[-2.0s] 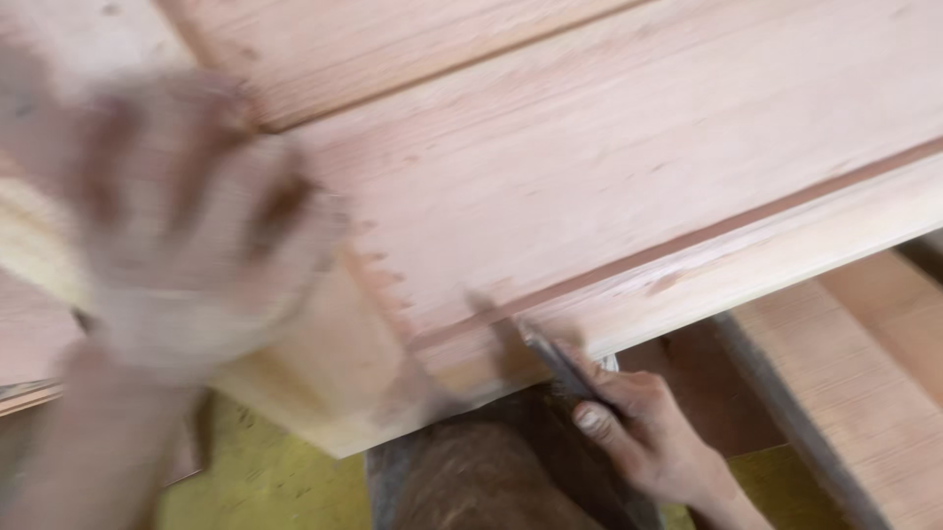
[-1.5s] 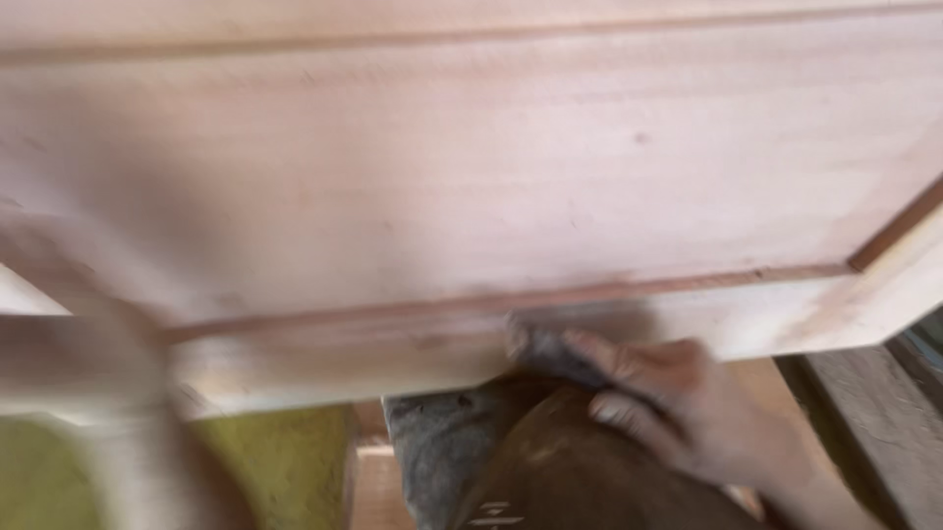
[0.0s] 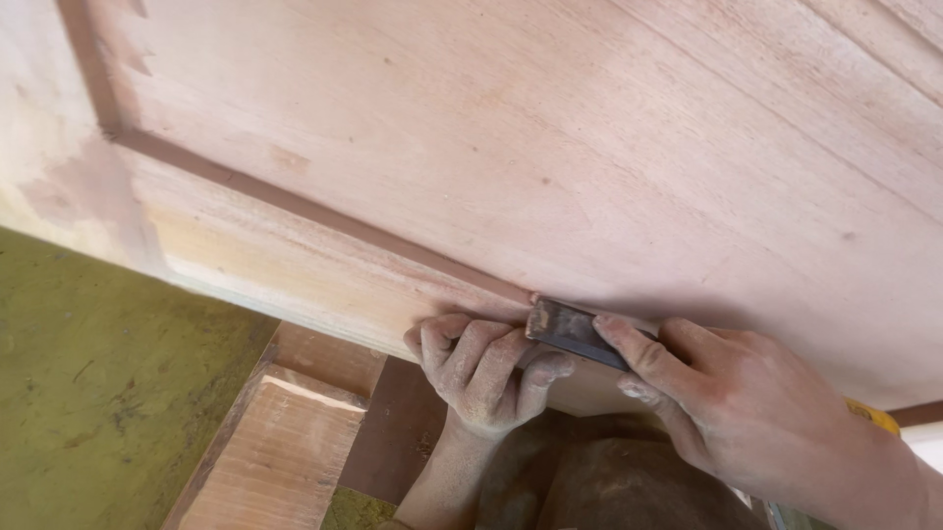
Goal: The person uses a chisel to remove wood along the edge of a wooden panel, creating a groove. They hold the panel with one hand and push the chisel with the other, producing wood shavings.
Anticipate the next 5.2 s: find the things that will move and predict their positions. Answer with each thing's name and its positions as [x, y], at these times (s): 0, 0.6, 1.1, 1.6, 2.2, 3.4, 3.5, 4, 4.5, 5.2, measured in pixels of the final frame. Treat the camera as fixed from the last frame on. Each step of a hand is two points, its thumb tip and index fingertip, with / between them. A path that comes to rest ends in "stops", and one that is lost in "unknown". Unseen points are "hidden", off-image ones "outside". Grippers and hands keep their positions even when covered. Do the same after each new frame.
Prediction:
chisel with yellow and black handle: [592, 336] [540, 315] [530, 309] [472, 279] [354, 227] [536, 280] [521, 290] [533, 313] [483, 307] [362, 246]
left hand: [571, 364]/[535, 344] [519, 368]/[507, 332] [300, 254]/[230, 221] [318, 255]/[231, 214] [321, 258]/[245, 222] [163, 110]/[117, 139] [171, 123]/[141, 165] [92, 188]/[149, 206] [120, 155]/[159, 192] [78, 177]/[142, 169]
right hand: [642, 403]/[605, 317] [597, 389]/[552, 301] [579, 388]/[544, 292] [537, 357]/[491, 268] [417, 305]/[373, 210] [578, 344]/[554, 267] [573, 352]/[544, 272] [576, 387]/[550, 299] [511, 379]/[484, 287] [400, 316]/[361, 215]

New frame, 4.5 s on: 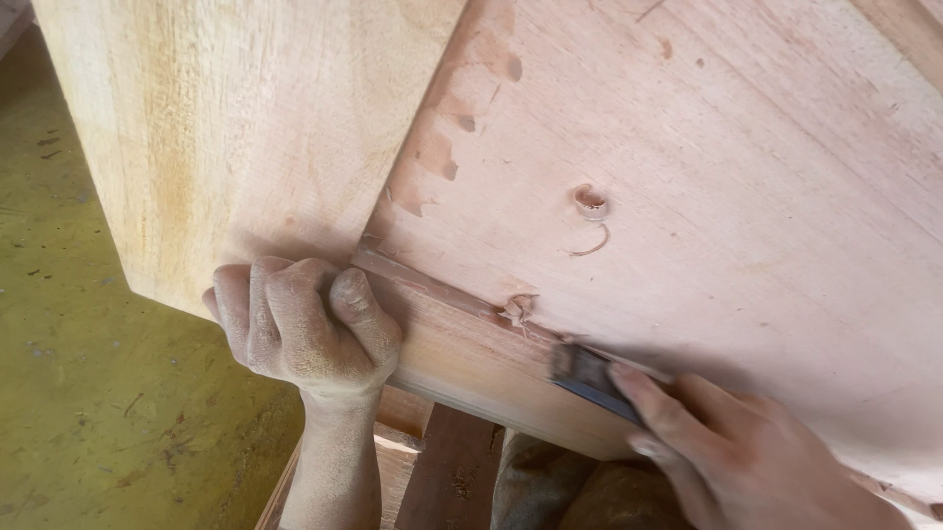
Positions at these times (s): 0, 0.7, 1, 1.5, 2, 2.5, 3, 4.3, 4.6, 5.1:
chisel with yellow and black handle: [601, 383] [508, 329] [444, 301] [599, 189] [624, 321] [518, 245] [494, 251] [622, 357] [634, 381] [607, 395]
left hand: [338, 261]/[337, 280] [300, 282]/[330, 262] [300, 288]/[330, 261] [367, 259]/[341, 257] [265, 221]/[259, 202] [324, 206]/[319, 221] [335, 213]/[334, 225] [363, 227]/[352, 246] [235, 282]/[251, 296] [577, 403]/[521, 376]
right hand: [632, 456]/[604, 364] [545, 399]/[511, 301] [483, 373]/[455, 275] [609, 280]/[579, 192] [684, 385]/[660, 302] [584, 305]/[555, 219] [536, 313]/[508, 231] [688, 428]/[647, 342] [684, 451]/[653, 364] [655, 470]/[631, 377]

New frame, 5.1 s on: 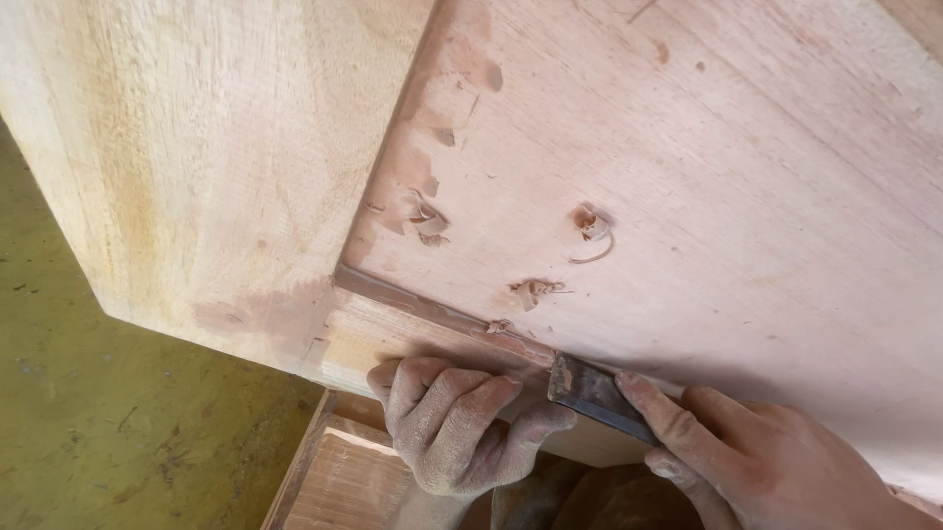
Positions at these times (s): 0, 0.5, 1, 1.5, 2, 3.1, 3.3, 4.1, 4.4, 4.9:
chisel with yellow and black handle: [607, 400] [571, 384] [548, 374] [505, 361] [423, 324] [538, 366] [540, 368] [472, 346] [441, 334] [431, 326]
left hand: [576, 417]/[516, 389] [556, 421]/[514, 393] [528, 391]/[508, 383] [500, 385]/[486, 366] [441, 384]/[465, 353] [498, 394]/[472, 374] [495, 390]/[471, 375] [440, 361]/[440, 348] [419, 362]/[419, 334] [388, 338]/[378, 329]
right hand: [658, 478]/[632, 382] [627, 465]/[599, 366] [606, 462]/[584, 363] [573, 444]/[540, 345] [492, 404]/[469, 310] [595, 449]/[568, 349] [601, 454]/[568, 349] [539, 429]/[513, 341] [503, 408]/[478, 318] [478, 399]/[468, 315]

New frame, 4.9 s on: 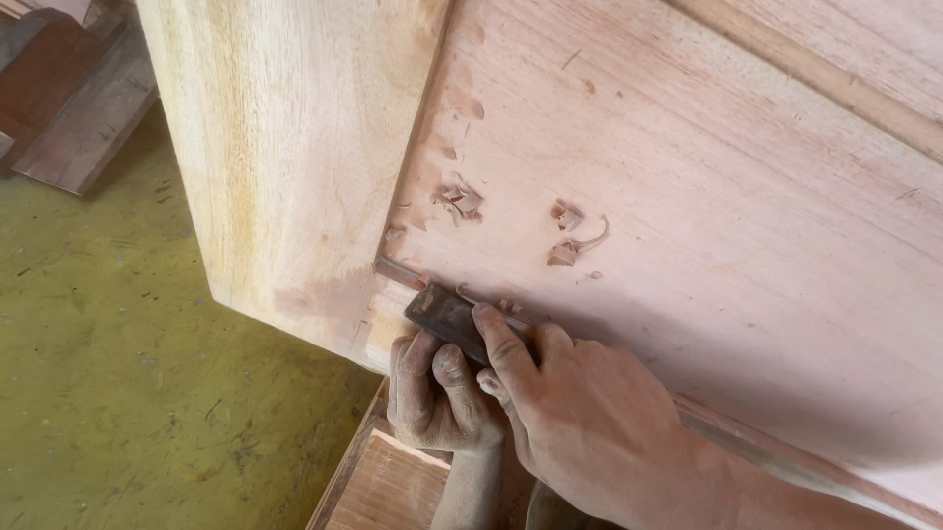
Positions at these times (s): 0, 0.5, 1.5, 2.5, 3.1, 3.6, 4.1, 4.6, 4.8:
chisel with yellow and black handle: [460, 324] [491, 326] [461, 312] [460, 295] [756, 283] outside outside [837, 460] [764, 412]
left hand: [423, 333]/[415, 326] [459, 353]/[445, 326] [468, 351]/[433, 324] [382, 302]/[379, 298] [405, 296]/[397, 288] [582, 354]/[561, 329] [803, 471]/[807, 442] [535, 325]/[517, 290] [600, 383]/[556, 349]
right hand: [498, 389]/[493, 317] [540, 391]/[512, 301] [521, 373]/[488, 302] [532, 357]/[479, 278] [604, 367]/[578, 263] outside/[939, 482] outside outside/[875, 465] [865, 522]/[808, 430]

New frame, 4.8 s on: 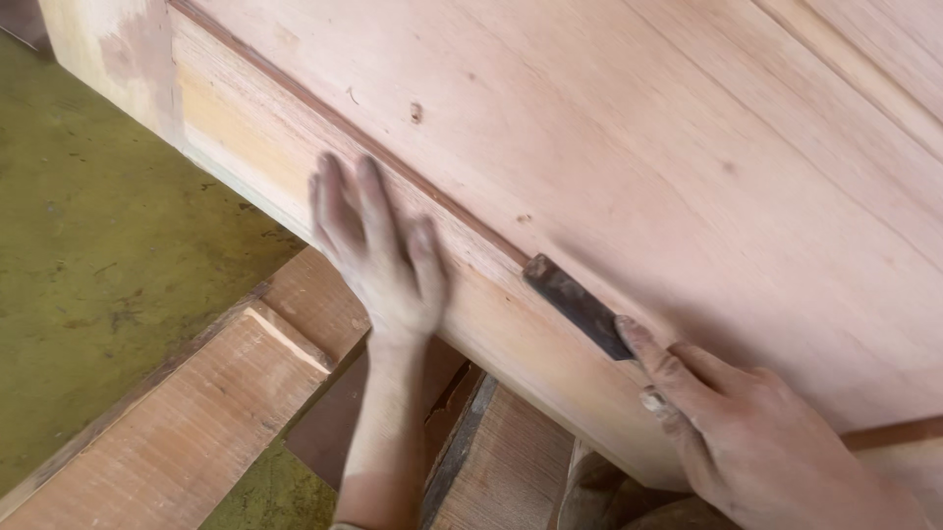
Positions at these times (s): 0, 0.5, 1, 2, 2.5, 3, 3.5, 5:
chisel with yellow and black handle: [597, 321] [596, 354] [553, 323] [740, 202] [877, 496] [768, 486] [731, 458] [649, 387]
left hand: [407, 215]/[357, 158] [482, 274]/[384, 179] [481, 283]/[384, 184] [497, 257]/[416, 180] [674, 401]/[643, 358] [739, 477]/[628, 392] [715, 455]/[590, 370] [644, 407]/[560, 330]
right hand: [660, 430]/[633, 342] [680, 453]/[641, 359] [651, 416]/[602, 338] [710, 280]/[698, 224] outside/[873, 476] outside/[811, 483] outside/[776, 458] [742, 489]/[694, 395]

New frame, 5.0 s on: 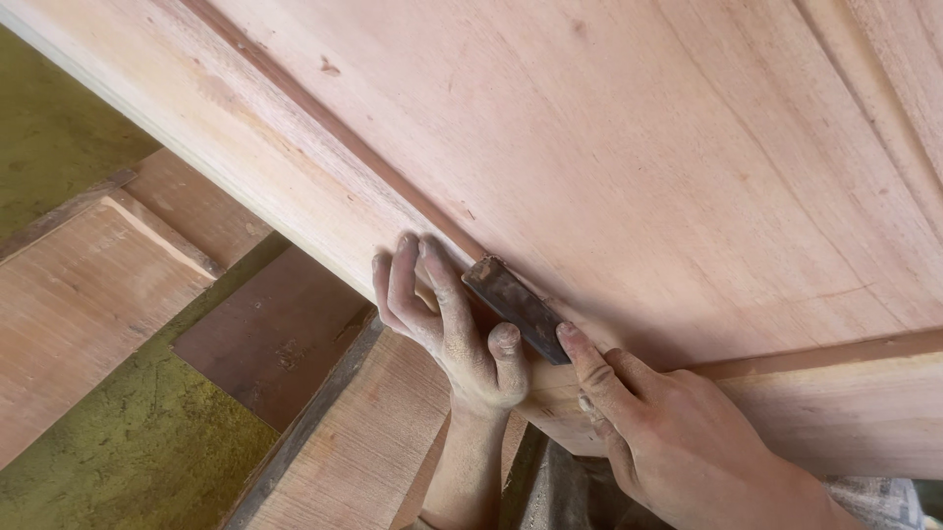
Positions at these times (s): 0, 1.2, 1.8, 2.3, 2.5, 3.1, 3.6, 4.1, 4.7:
chisel with yellow and black handle: [530, 318] [349, 164] [941, 142] outside outside [870, 333] outside outside outside
left hand: [502, 337]/[432, 249] [401, 254]/[357, 179] [512, 233]/[494, 218] [644, 359]/[628, 357] [682, 386]/[648, 360] [625, 329]/[545, 311] [458, 282]/[403, 291] [718, 345]/[674, 339] outside/[876, 269]
right hand: [597, 418]/[570, 328] [392, 261]/[386, 181] [810, 237]/[788, 109] outside outside outside/[886, 299] outside outside outside

